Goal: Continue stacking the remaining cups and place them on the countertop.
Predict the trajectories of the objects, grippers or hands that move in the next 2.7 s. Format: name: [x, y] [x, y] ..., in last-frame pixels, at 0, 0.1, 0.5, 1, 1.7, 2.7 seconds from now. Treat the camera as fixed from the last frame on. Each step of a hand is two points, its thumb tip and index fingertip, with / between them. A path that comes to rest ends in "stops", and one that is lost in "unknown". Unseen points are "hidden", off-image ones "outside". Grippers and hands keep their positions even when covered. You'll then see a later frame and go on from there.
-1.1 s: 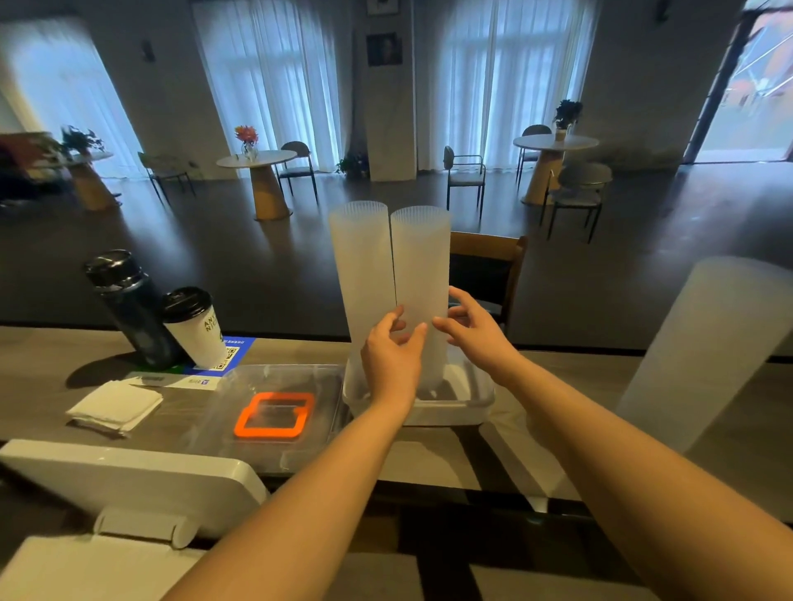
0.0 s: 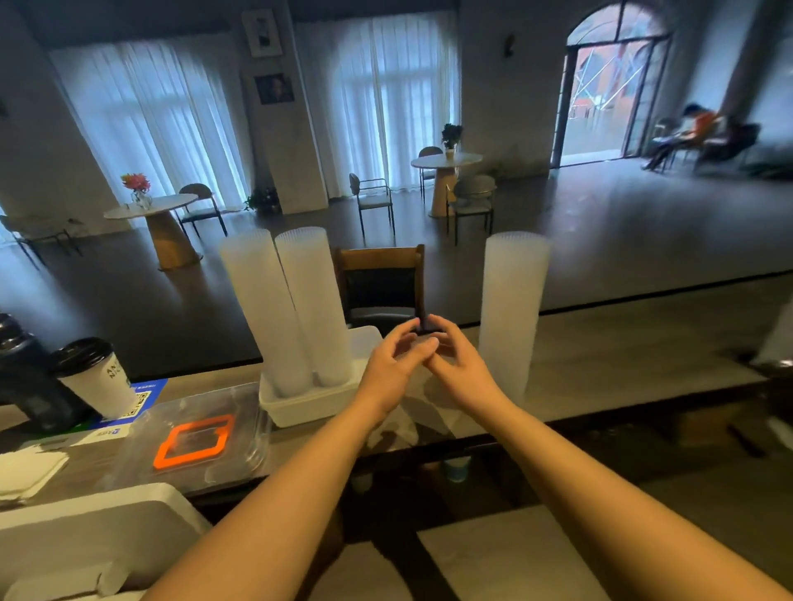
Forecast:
tall stack of translucent plastic cups: [511, 317] [511, 317] [511, 317] [502, 311] [370, 270] [356, 313]
left hand: [430, 341]/[420, 320] [459, 341]/[447, 322] [508, 341]/[484, 322] [490, 327]/[474, 311] [353, 293]/[343, 286] [341, 343]/[322, 340]
right hand: [418, 345]/[426, 316] [441, 358]/[445, 327] [524, 361]/[524, 356] [514, 330]/[513, 310] [379, 293]/[386, 270] [379, 329]/[394, 308]

